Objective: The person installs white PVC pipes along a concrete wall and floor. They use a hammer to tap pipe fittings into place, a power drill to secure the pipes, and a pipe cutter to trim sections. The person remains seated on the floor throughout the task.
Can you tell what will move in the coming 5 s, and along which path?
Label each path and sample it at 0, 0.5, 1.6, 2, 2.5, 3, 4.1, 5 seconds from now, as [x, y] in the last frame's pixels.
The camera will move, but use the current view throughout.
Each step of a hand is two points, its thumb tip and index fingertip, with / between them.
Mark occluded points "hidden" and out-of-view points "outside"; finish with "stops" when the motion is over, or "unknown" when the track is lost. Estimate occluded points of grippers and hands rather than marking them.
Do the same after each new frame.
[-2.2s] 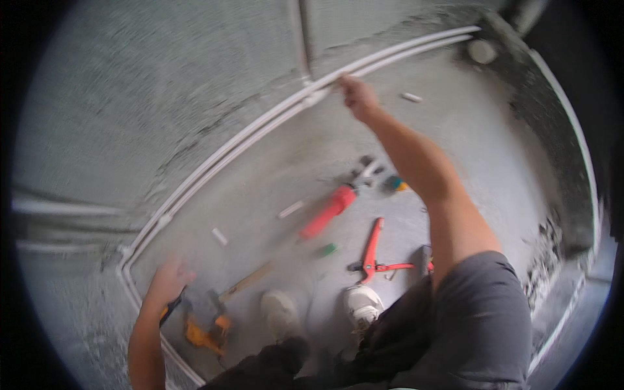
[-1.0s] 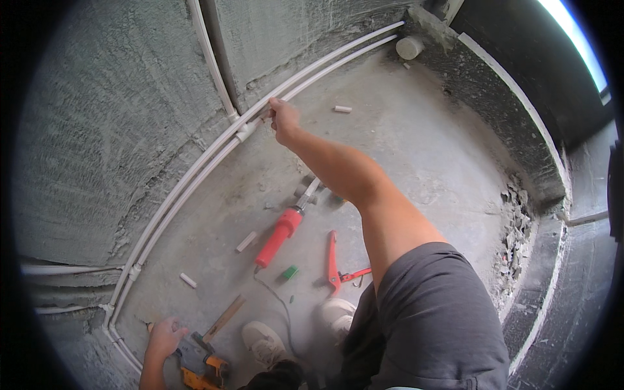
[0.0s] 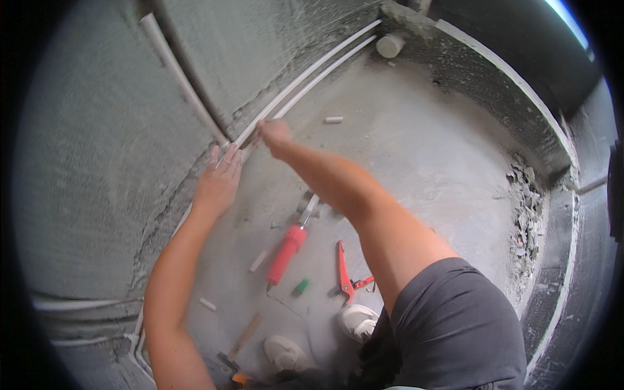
orange and grey hammer drill: [232, 382] [232, 382] [232, 382] [232, 382] [232, 382] [216, 377] [224, 382] [366, 380]
left hand: [231, 178]/[238, 157] [230, 158]/[239, 139] [237, 161]/[239, 145] [257, 221]/[254, 214] [200, 371]/[191, 372] outside/[192, 389] [205, 382]/[196, 378] outside
right hand: [256, 123]/[256, 131] [255, 125]/[255, 128] [253, 135]/[251, 136] [263, 123]/[263, 129] [267, 115]/[266, 119] [260, 120]/[260, 123] [255, 127]/[250, 130] [342, 324]/[306, 314]

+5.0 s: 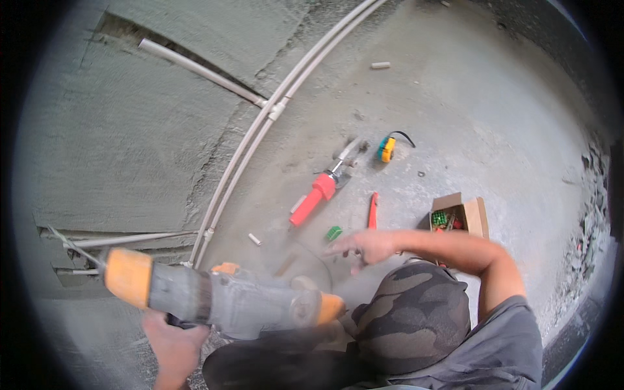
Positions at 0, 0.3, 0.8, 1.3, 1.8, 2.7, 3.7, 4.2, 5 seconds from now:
orange and grey hammer drill: [229, 300] [330, 203] [433, 170] [400, 167] [391, 185] [356, 154] [355, 153] [355, 153] [353, 148]
red pipe welding iron: [325, 185] [325, 185] [332, 187] [280, 201] [285, 194] [279, 209] stops
long white PVC pipe: [266, 108] [266, 108] [266, 108] [266, 108] [266, 108] [266, 108] [275, 102] stops
left hand: [207, 324]/[180, 301] [285, 230]/[265, 200] [336, 186]/[331, 157] [279, 217]/[275, 209] [289, 201]/[283, 182] [308, 138]/[308, 135] [271, 109]/[265, 106] [272, 108]/[266, 104] [269, 106]/[261, 101]
right hand: [354, 275]/[324, 254] [381, 273]/[371, 228] [443, 241]/[446, 225] [417, 239]/[417, 219] [408, 225]/[408, 206] [390, 197]/[387, 175] [384, 193]/[382, 175] [386, 187]/[386, 175] [387, 176]/[389, 173]

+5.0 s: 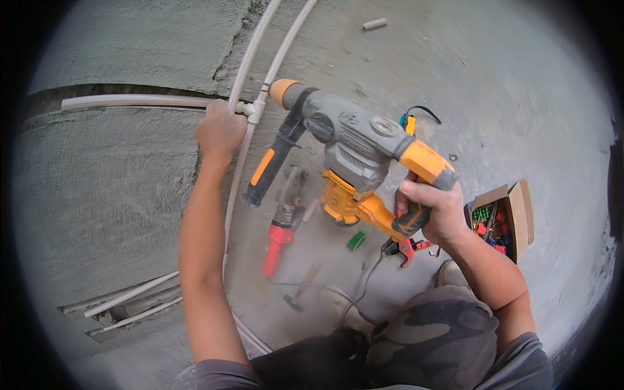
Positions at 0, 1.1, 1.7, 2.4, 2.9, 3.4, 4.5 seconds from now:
orange and grey hammer drill: [351, 148] [356, 138] [347, 135] [342, 139] [347, 143] [409, 193] [387, 265]
long white PVC pipe: [231, 109] [236, 107] [237, 103] [242, 100] [252, 107] stops
left hand: [234, 115]/[224, 113] [238, 115]/[230, 111] [239, 115]/[232, 110] [240, 114]/[236, 109] [312, 148]/[284, 140] [336, 194]/[335, 180] [347, 276]/[345, 261]
right hand: [405, 187]/[406, 179] [408, 178]/[411, 175] [399, 178]/[401, 173] [392, 181]/[396, 174] [399, 185]/[401, 173] [452, 260]/[446, 234] [433, 242]/[427, 229]

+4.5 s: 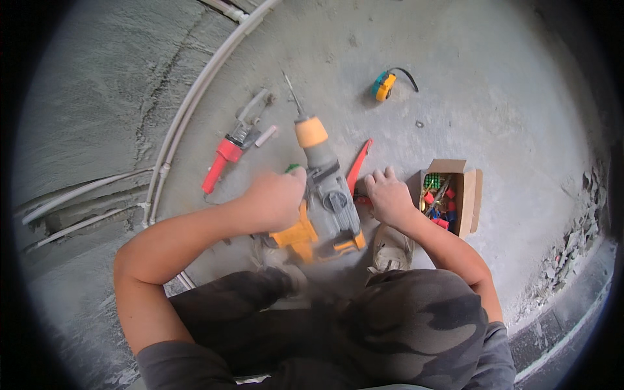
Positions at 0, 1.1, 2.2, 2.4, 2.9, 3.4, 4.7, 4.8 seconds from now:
orange and grey hammer drill: [327, 205] [347, 207] stops
wooden-handled hammer: [234, 215] [234, 215] [234, 215] [234, 215] [234, 215] hidden [263, 216] [252, 211]
red pipe cutter: [355, 187] [410, 166] stops
left hand: [285, 202]/[287, 186] [311, 188]/[309, 176] [298, 219]/[300, 219] [310, 218]/[309, 212] [307, 202]/[309, 197] [290, 207]/[291, 199] [249, 234]/[250, 230] [246, 240]/[246, 233]
right hand: [376, 200]/[374, 185] [447, 187]/[452, 168] [352, 259]/[363, 254] [364, 258]/[375, 255] [387, 246]/[396, 245] [469, 233]/[468, 237] [383, 145]/[374, 129] [383, 147]/[374, 130]

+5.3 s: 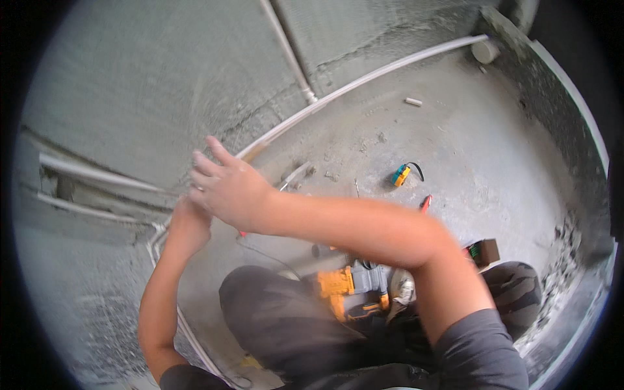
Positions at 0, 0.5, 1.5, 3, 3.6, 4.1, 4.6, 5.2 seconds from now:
wooden-handled hammer: [239, 161] [322, 154] [326, 155] [331, 151] [318, 138] [308, 138] [293, 123] [298, 122]
long white PVC pipe: [312, 107] [312, 107] [312, 107] [324, 100] [301, 70] stops
small green wall plug: hidden [333, 61] hidden [332, 85] stops
left hand: [206, 216]/[209, 211] [319, 67]/[326, 63] [319, 89]/[328, 87] [316, 111]/[315, 102] [296, 73]/[297, 63] stops
right hand: [220, 196]/[208, 185] [314, 154]/[315, 161] [329, 138]/[327, 148] [339, 137]/[332, 140] [308, 128]/[303, 133] [283, 131]/[275, 139] [271, 123]/[267, 133] [278, 119]/[273, 128]

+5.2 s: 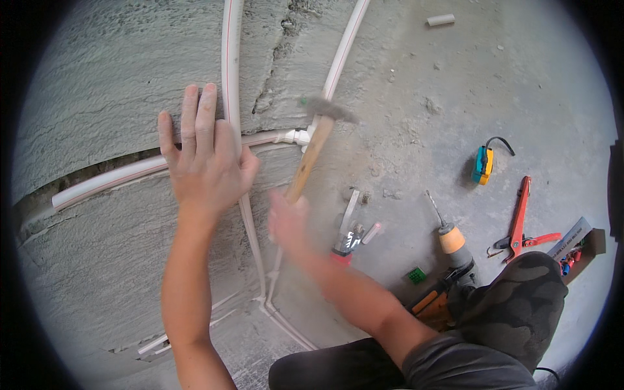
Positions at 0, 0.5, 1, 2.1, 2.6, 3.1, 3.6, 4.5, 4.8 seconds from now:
wooden-handled hammer: [307, 164] [336, 178] [304, 163] [540, 178] [540, 178] [540, 178] [540, 178] [539, 161] [521, 175]
long white PVC pipe: [234, 144] [234, 142] [234, 143] [296, 114] [301, 115] [302, 127] [293, 156] stops
small copper-coloured nail: hidden hidden hidden hidden hidden [568, 202] [394, 212] [316, 125] [295, 128]
left hand: [237, 143]/[223, 140] [236, 143]/[221, 142] [236, 143]/[224, 138] [289, 119]/[286, 91] [294, 130]/[300, 108] [308, 140]/[316, 116] [372, 215]/[383, 209] [301, 130]/[300, 129] [286, 132]/[285, 129]
right hand: [278, 189]/[283, 201] [276, 188]/[282, 203] [274, 192]/[281, 208] [579, 210]/[580, 209] [576, 256]/[577, 252] [569, 222]/[567, 216] [408, 215]/[408, 193] [539, 152]/[544, 150] [517, 146]/[511, 145]

